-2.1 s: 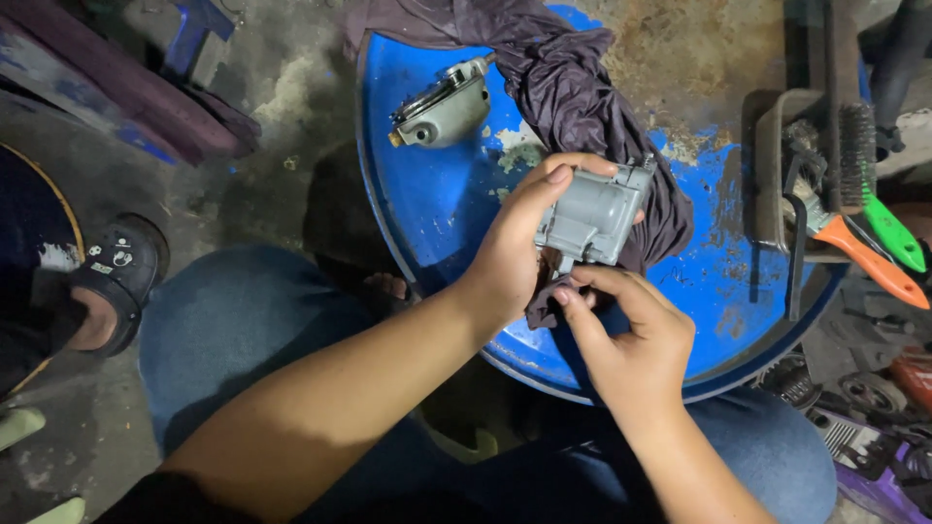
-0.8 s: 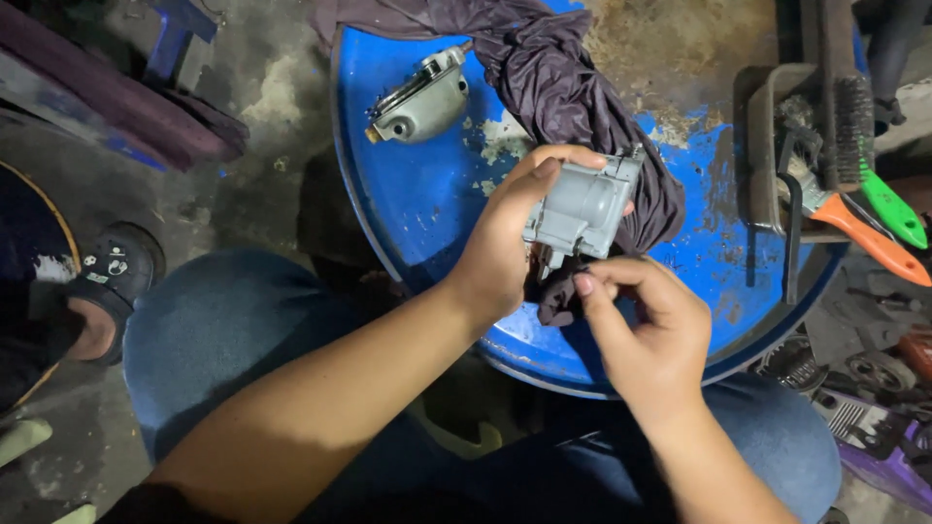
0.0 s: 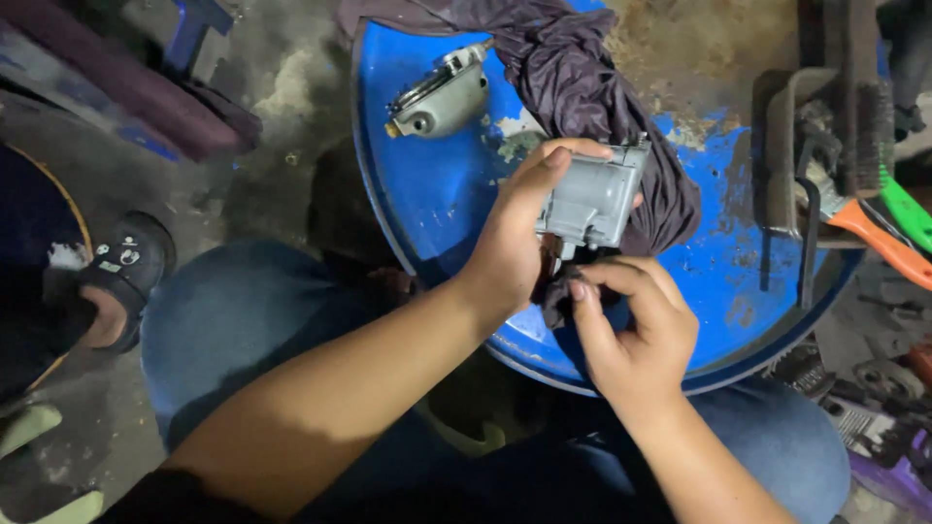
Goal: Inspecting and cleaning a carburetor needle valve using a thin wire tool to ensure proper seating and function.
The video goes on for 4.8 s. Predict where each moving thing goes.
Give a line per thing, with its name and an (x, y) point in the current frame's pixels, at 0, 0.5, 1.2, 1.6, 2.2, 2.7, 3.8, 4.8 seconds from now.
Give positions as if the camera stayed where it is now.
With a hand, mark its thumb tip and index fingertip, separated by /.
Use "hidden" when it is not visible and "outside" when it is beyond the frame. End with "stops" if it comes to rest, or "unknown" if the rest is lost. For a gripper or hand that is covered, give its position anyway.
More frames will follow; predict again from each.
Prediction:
gray metal carburetor body: (591, 199) (588, 198) (587, 194) (589, 199) (602, 209) stops
left hand: (564, 155)/(606, 156) (558, 154)/(598, 155) (556, 149)/(599, 152) (565, 152)/(606, 159) (578, 159)/(624, 173) (580, 159)/(624, 174) (587, 163)/(629, 178) (591, 165)/(630, 177)
right hand: (583, 279)/(584, 275) (562, 317)/(553, 300) (683, 274)/(685, 265) (586, 301)/(597, 285) (589, 291)/(588, 284) (584, 288)/(583, 275) (590, 286)/(586, 278) (593, 285)/(588, 276)

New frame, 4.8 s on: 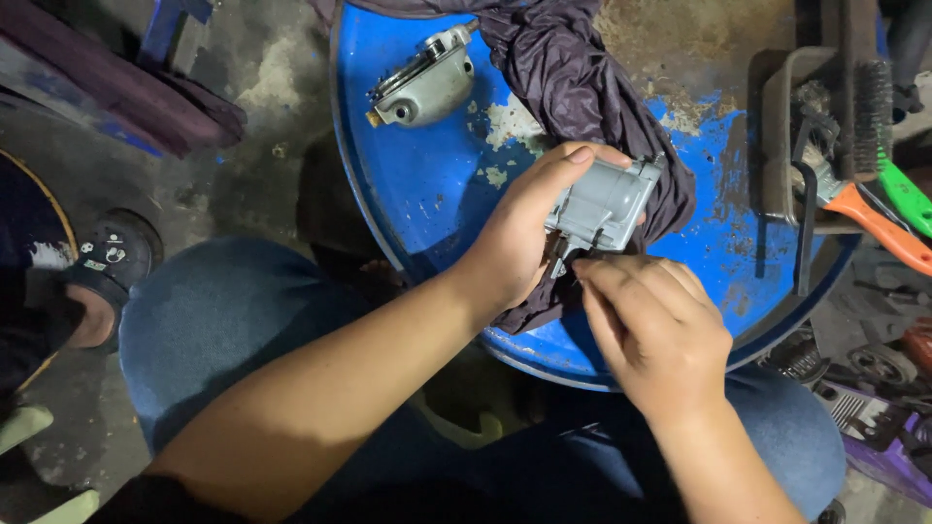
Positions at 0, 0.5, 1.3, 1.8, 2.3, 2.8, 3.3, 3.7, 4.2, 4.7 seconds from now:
thin bent wire: hidden (585, 282) (574, 269) (570, 273) (567, 285) (561, 286) (571, 274) stops
left hand: (583, 154)/(624, 166) (577, 149)/(622, 165) (578, 150)/(621, 165) (578, 149)/(621, 164) (569, 146)/(617, 162) (572, 150)/(619, 168) (567, 145)/(621, 162) (558, 140)/(618, 159) stops
right hand: (587, 278)/(582, 269) (597, 279)/(588, 277) (584, 275)/(586, 277) (577, 279)/(584, 289) (579, 294)/(584, 303) (567, 297)/(578, 305) (581, 285)/(589, 292) stops

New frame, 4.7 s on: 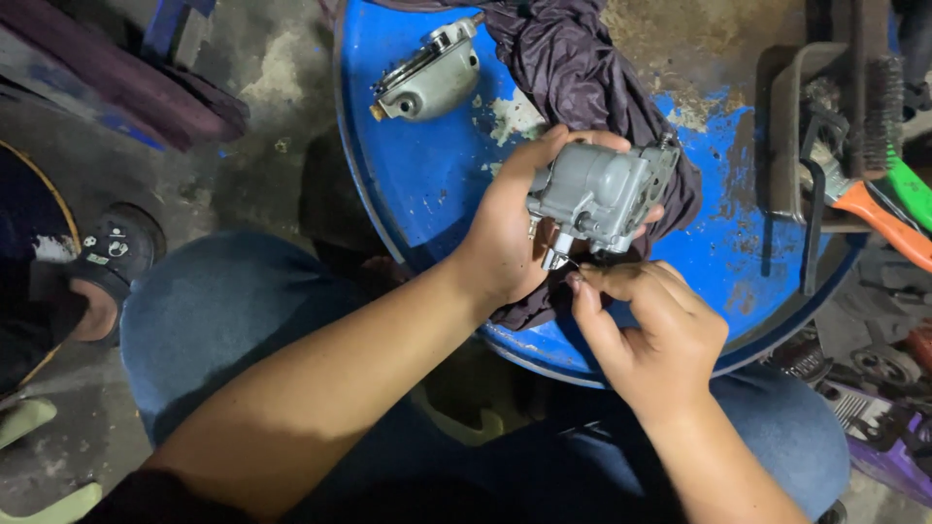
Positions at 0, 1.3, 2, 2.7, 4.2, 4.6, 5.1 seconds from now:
gray metal carburetor body: (601, 194) (601, 194) (595, 179) (638, 147) (632, 158) (646, 169) (641, 168)
thin bent wire: (574, 265) (574, 267) (583, 263) (640, 248) (634, 237) (644, 246) (630, 242)
left hand: (561, 129)/(627, 153) (562, 131)/(624, 154) (540, 118)/(613, 127) (568, 117)/(663, 106) (573, 135)/(659, 139) (593, 143)/(681, 157) (588, 139)/(663, 143)
right hand: (581, 278)/(587, 287) (581, 279)/(592, 290) (590, 278)/(596, 272) (652, 250)/(658, 250) (643, 244)/(651, 250) (657, 248)/(663, 252) (634, 251)/(649, 254)

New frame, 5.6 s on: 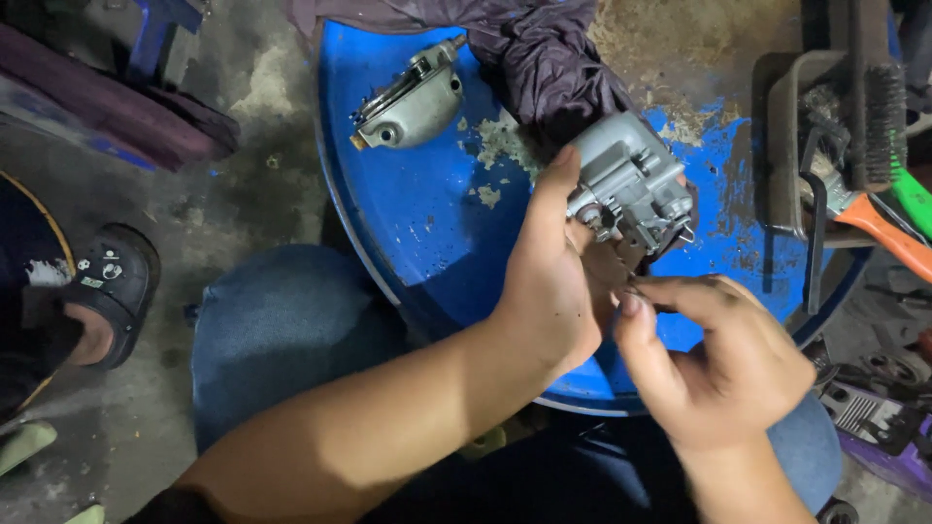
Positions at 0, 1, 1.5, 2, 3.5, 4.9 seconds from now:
gray metal carburetor body: (629, 179) (585, 212) (605, 233) (602, 239) (589, 215) (583, 213)
thin bent wire: (629, 285) (640, 287) (665, 276) (654, 284) (626, 286) (638, 271)
left hand: (574, 153)/(657, 154) (578, 191)/(610, 181) (573, 183)/(627, 201) (563, 165)/(618, 192) (544, 155)/(607, 175) (543, 153)/(601, 175)
right hand: (636, 287)/(644, 287) (657, 297)/(655, 287) (684, 289)/(691, 291) (673, 292)/(681, 294) (645, 296)/(650, 301) (655, 286)/(663, 281)

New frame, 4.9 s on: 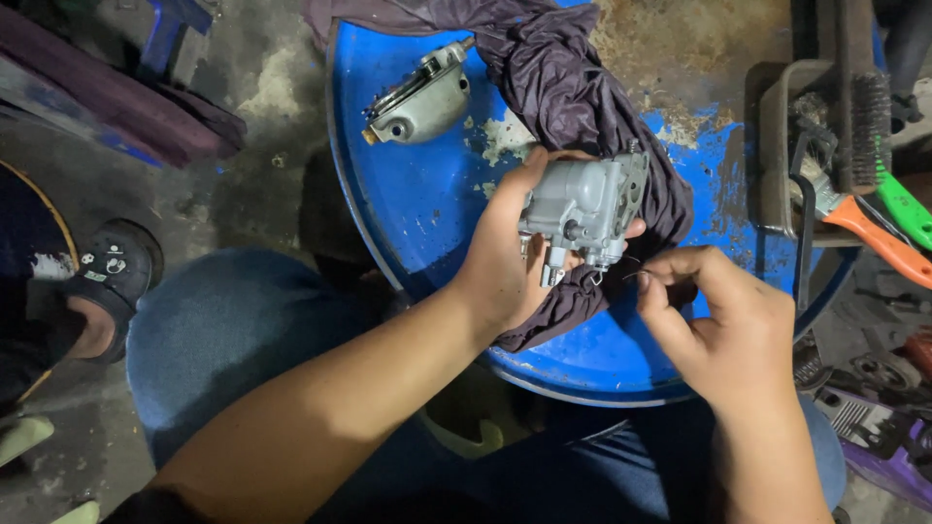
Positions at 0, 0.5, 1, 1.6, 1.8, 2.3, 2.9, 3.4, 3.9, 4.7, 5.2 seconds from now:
gray metal carburetor body: (581, 207) (590, 210) (597, 218) stops
thin bent wire: (633, 265) (580, 294) (572, 309) (578, 288) (577, 294) (582, 292) (582, 293) (580, 297) (575, 300) (577, 297) (584, 301)
left hand: (543, 148)/(599, 170) (562, 159)/(608, 174) (577, 170)/(611, 178) (581, 173)/(614, 182) (580, 172)/(612, 181) (579, 172)/(612, 181) (583, 178)/(616, 186) (585, 177)/(617, 186) (585, 179)/(620, 191) (586, 180)/(616, 192) (577, 177)/(612, 184)
right hand: (649, 279)/(657, 274) (596, 306)/(598, 305) (590, 316)/(592, 312) (594, 298)/(590, 288) (586, 306)/(583, 285) (600, 304)/(599, 302) (598, 310)/(601, 307) (598, 315)/(599, 317) (588, 315)/(594, 319) (590, 309)/(595, 315) (600, 311)/(603, 318)

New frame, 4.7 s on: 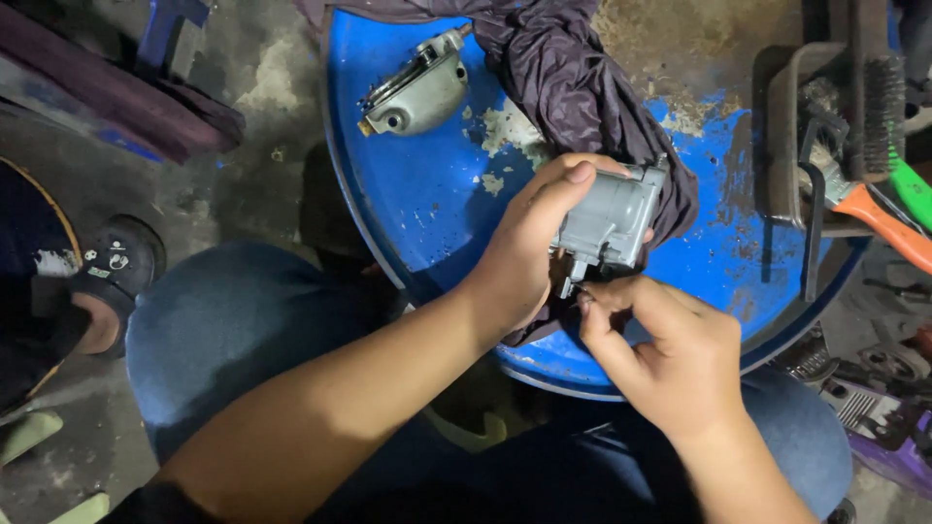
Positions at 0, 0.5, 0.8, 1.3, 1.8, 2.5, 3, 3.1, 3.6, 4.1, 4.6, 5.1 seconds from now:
left hand: (589, 170)/(620, 182) (579, 167)/(615, 174) (583, 165)/(620, 176) (579, 163)/(614, 171) (579, 163)/(617, 171) (580, 162)/(617, 171) (584, 169)/(614, 177) (581, 168)/(611, 180) (571, 158)/(608, 172) (575, 163)/(611, 174) stops

